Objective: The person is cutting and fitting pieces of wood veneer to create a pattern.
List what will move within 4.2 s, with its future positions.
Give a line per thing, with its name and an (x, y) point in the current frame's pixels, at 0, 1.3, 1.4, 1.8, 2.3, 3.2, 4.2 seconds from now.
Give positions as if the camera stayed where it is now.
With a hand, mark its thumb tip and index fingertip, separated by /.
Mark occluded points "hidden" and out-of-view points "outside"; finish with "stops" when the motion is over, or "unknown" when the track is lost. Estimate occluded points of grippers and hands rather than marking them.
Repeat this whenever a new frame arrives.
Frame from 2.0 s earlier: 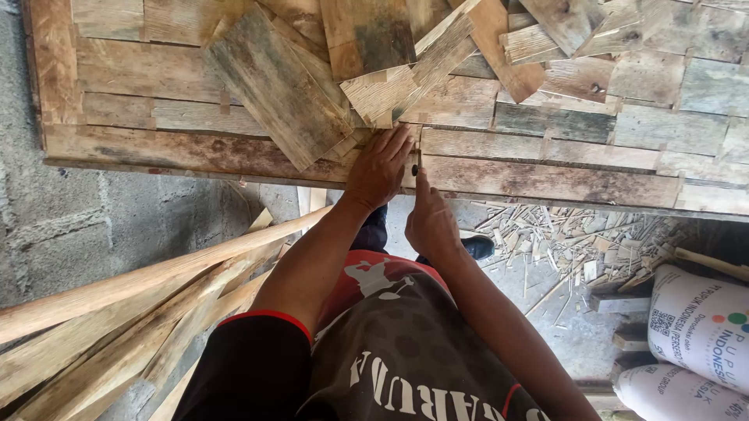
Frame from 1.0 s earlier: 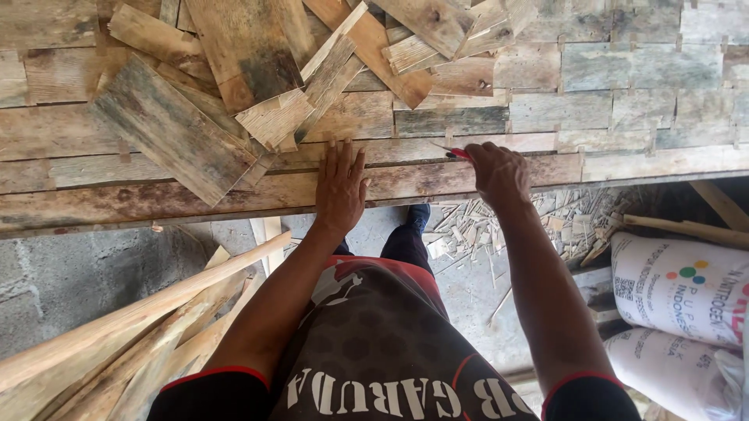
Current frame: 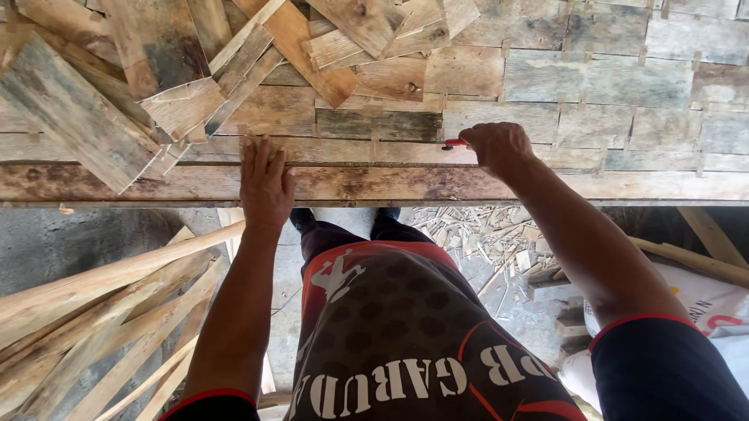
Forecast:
red utility knife: (454, 144) (492, 169) (497, 171) (511, 168) (519, 179) (501, 205) (397, 208)
olive-brown veneer strip: (325, 151) (323, 161) (325, 162) (329, 170) (309, 177) (345, 197) hidden
pale tan veneer strip: (433, 153) (430, 165) (434, 164) (441, 172) (446, 178) (436, 150) hidden
left hand: (292, 169)/(282, 150) (273, 174)/(270, 162) (270, 176)/(267, 161) (276, 180)/(266, 158) (369, 180)/(371, 155) (273, 101)/(292, 97) (261, 170)/(285, 167)
right hand: (479, 145)/(467, 141) (492, 175)/(492, 166) (492, 174)/(492, 163) (496, 185)/(502, 163) (506, 187)/(508, 166) (489, 205)/(491, 184) (383, 203)/(379, 190)

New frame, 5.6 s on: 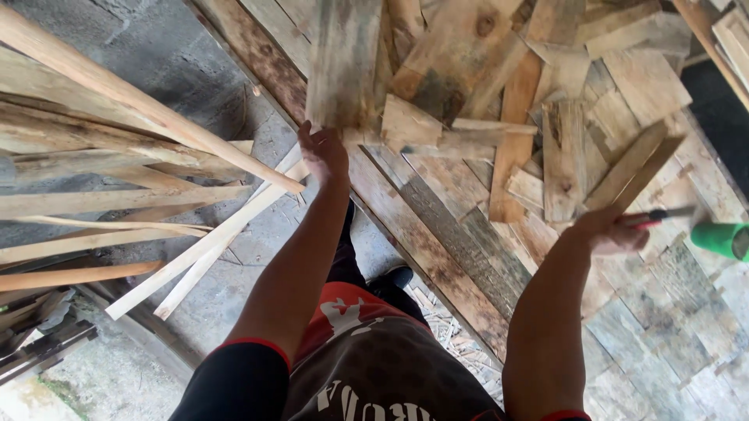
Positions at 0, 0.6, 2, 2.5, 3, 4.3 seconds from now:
red utility knife: (650, 218) (512, 127) (499, 201) (446, 177) (453, 195) (395, 199)
olive-brown veneer strip: (626, 167) (658, 154) stops
wide grey-brown veneer sheet: (344, 56) (362, 32) (381, 26) (389, 26) (404, 20) outside
thin whitish veneer strip: hidden hidden hidden (413, 156) (429, 166) (351, 145)
short pale grained veneer piece: (411, 124) (411, 124) (469, 154) (499, 105) stops
left hand: (326, 131)/(307, 122) (352, 126)/(342, 105) (352, 91)/(357, 80) (392, 79)/(393, 69) (390, 51)/(369, 41) (344, 137)/(346, 138)
right hand: (623, 207)/(641, 225) (512, 136)/(516, 122) (482, 203)/(487, 200) (443, 185)/(453, 146) (443, 204)/(454, 201) (392, 201)/(395, 187)

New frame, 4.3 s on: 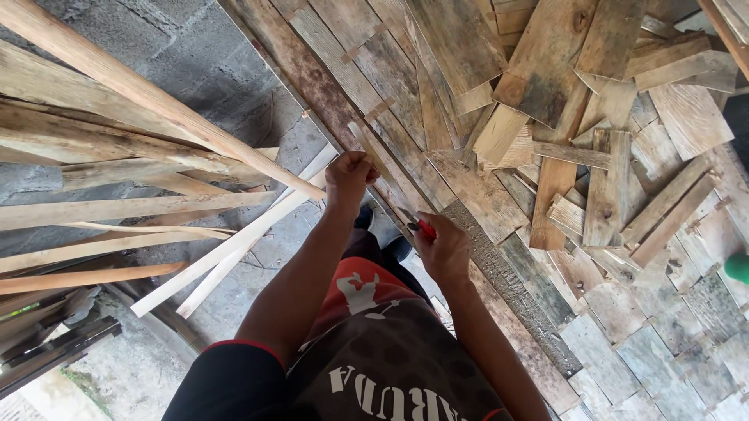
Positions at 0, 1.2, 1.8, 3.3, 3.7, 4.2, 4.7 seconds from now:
red utility knife: (420, 227) (387, 98) (390, 93) (398, 105) stops
thin whitish veneer strip: (377, 167) (336, 73) (338, 66) (344, 68) stops
left hand: (368, 157)/(370, 157) (306, 68)/(312, 44) (313, 66)/(322, 41) (318, 66)/(327, 41) stops
right hand: (417, 229)/(421, 215) (374, 110)/(376, 107) (373, 108)/(375, 106) (387, 118)/(394, 116) stops

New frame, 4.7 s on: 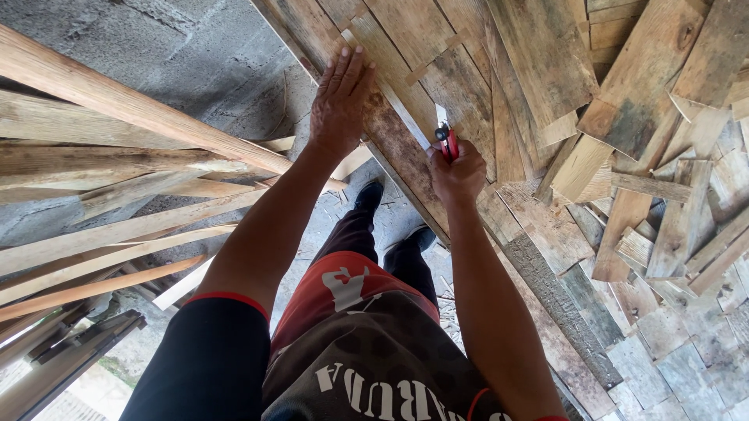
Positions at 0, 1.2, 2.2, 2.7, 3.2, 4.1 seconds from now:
red utility knife: (446, 137) (439, 133) (440, 126) (391, 77) (346, 52) (346, 50)
thin whitish veneer strip: (390, 94) (385, 86) (380, 90) (367, 85) (364, 82) (356, 77)
left hand: (358, 93)/(372, 62) (354, 87)/(368, 56) (397, 108)/(349, 45) (390, 114)/(344, 50) (387, 98)/(335, 46) (401, 103)/(323, 33)
right hand: (431, 151)/(440, 147) (427, 143)/(439, 139) (426, 138)/(437, 136) (404, 99)/(399, 56) (374, 75)/(354, 36) (377, 70)/(353, 35)

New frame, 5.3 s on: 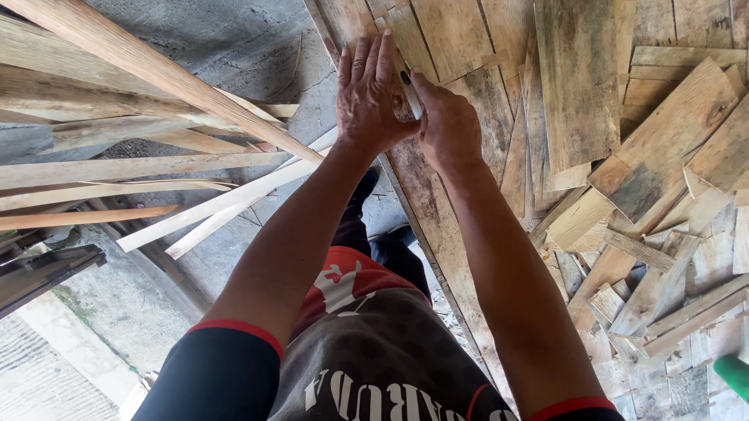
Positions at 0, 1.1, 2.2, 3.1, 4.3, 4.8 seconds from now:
red utility knife: (406, 80) (418, 109) (425, 124) (430, 132) (432, 141) (432, 145)
thin whitish veneer strip: (405, 85) (411, 101) (412, 99) (406, 98) (408, 91) (408, 92)
left hand: (426, 117)/(383, 28) (424, 117)/(389, 35) (416, 109)/(385, 31) (409, 104)/(381, 29) (418, 96)/(379, 17) (415, 91)/(379, 9)
right hand: (423, 105)/(416, 68) (434, 133)/(429, 99) (442, 147)/(436, 110) (444, 151)/(438, 117) (445, 164)/(442, 133) (448, 170)/(443, 139)

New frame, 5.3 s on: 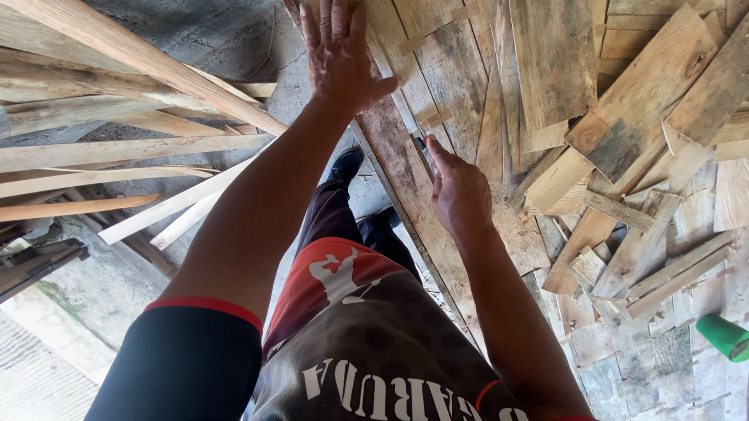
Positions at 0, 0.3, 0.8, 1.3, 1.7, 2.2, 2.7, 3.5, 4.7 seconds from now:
red utility knife: (423, 145) (424, 150) (425, 150) (424, 153) (427, 153) (467, 160) (454, 148) (420, 163) (410, 148)
thin whitish veneer strip: (392, 82) (391, 79) (392, 77) (391, 79) (388, 65) (385, 45) (383, 48) (434, 28) hidden
left hand: (398, 79)/outside (398, 80)/outside (398, 80)/outside (398, 80)/outside (403, 80)/outside (405, 102)/(400, 64) (398, 105)/(400, 77) (458, 84)/(473, 96) (397, 115)/(417, 99)
right hand: (438, 167)/(434, 136) (438, 175)/(433, 140) (441, 177)/(437, 141) (438, 171)/(435, 137) (446, 189)/(437, 146) (465, 180)/(479, 151) (459, 171)/(466, 147) (413, 182)/(425, 162) (391, 159)/(409, 155)

